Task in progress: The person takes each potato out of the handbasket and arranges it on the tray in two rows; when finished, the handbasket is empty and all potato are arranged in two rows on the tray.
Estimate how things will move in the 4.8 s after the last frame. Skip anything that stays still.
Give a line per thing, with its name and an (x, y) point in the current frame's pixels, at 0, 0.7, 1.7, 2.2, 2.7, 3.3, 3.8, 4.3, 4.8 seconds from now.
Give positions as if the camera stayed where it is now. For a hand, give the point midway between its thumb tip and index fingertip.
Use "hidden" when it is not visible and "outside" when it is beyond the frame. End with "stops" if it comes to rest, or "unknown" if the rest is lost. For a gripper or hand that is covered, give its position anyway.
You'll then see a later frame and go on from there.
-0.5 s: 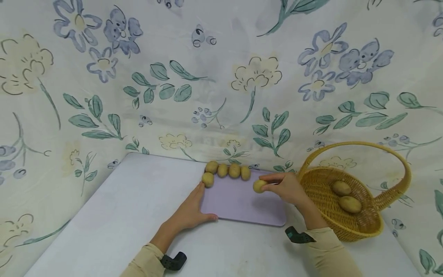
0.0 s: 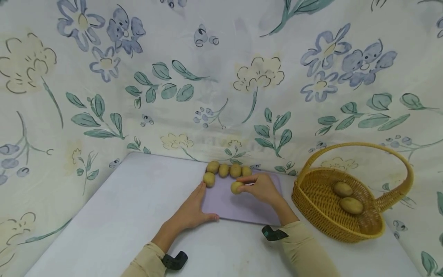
yellow-brown potato: (237, 187) (225, 184) (220, 179) stops
right hand: (232, 185) (219, 181) (215, 176) (215, 177) (218, 174) (220, 173) (226, 171) (244, 176) (278, 182)

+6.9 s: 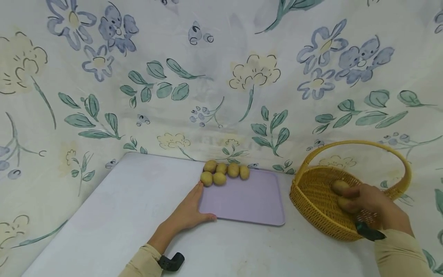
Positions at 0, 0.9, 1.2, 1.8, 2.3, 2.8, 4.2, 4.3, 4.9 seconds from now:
large yellow potato: (349, 205) (343, 203) (340, 200) (334, 193) (325, 192) (309, 192) (266, 186) (263, 185) (242, 179)
right hand: (338, 200) (332, 200) (329, 195) (324, 190) (317, 187) (304, 189) (260, 184) (257, 183) (237, 177)

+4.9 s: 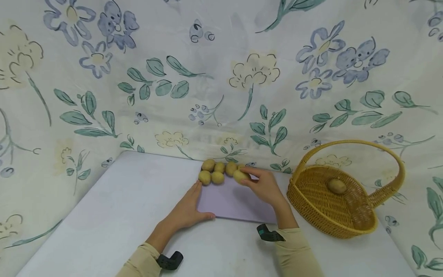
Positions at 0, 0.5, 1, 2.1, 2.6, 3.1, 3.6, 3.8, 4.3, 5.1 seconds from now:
large yellow potato: (241, 177) (235, 173) (234, 173) (232, 181) stops
right hand: (236, 175) (230, 169) (230, 171) (225, 178) (225, 179) (224, 180) (224, 180) (227, 178) (240, 171) (306, 175)

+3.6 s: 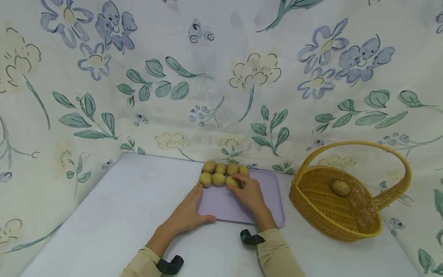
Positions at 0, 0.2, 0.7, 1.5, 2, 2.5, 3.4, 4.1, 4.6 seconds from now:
right hand: (225, 182) (228, 179) (241, 173) (308, 177) (330, 180) (331, 182) (332, 185) stops

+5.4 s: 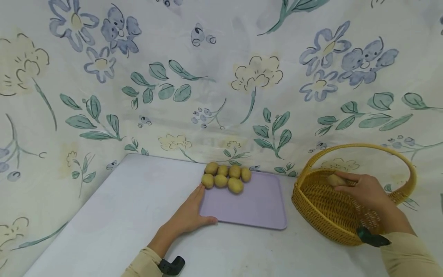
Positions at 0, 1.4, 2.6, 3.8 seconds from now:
brownish potato: (337, 182) (291, 181) (251, 185) (252, 185)
right hand: (330, 179) (285, 180) (245, 186) (244, 185)

